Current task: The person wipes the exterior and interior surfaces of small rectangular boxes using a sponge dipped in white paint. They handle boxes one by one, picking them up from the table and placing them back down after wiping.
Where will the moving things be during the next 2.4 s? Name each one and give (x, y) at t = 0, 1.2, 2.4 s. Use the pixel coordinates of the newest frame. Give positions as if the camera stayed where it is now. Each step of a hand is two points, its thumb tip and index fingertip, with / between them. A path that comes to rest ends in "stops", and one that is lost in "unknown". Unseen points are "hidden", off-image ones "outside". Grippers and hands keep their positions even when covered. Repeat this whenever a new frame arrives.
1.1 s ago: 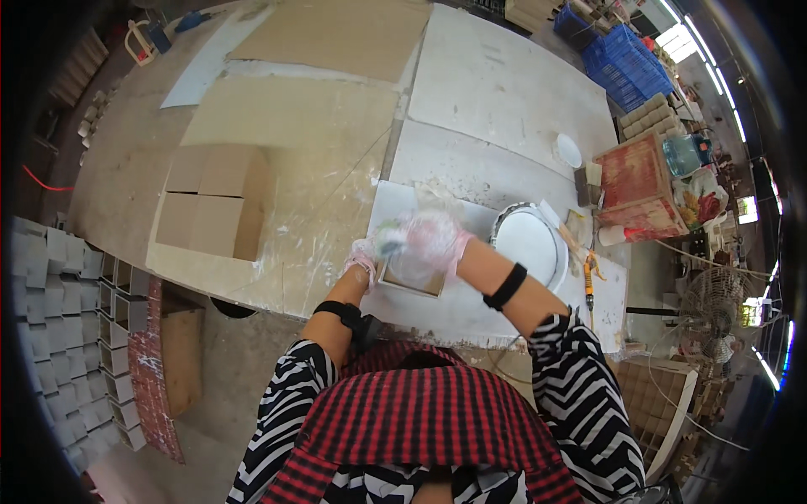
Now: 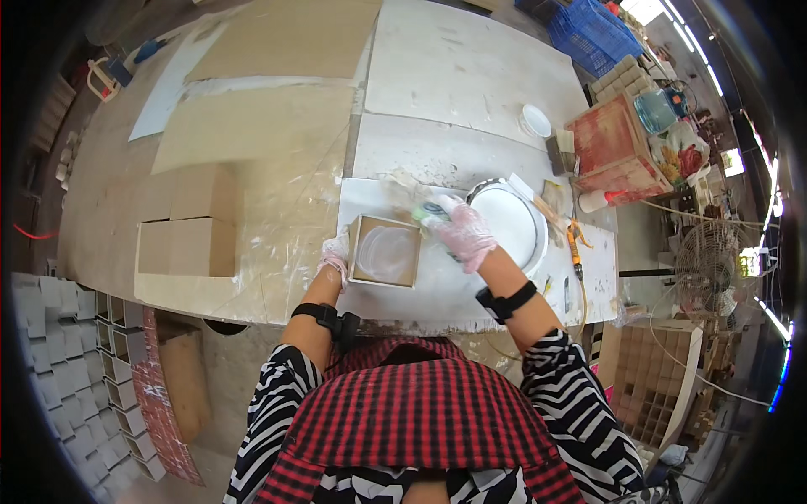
green and white sponge: (432, 214) (431, 276) (374, 261)
right hand: (422, 227)/(424, 213) (420, 291)/(416, 277) (364, 264)/(365, 261)

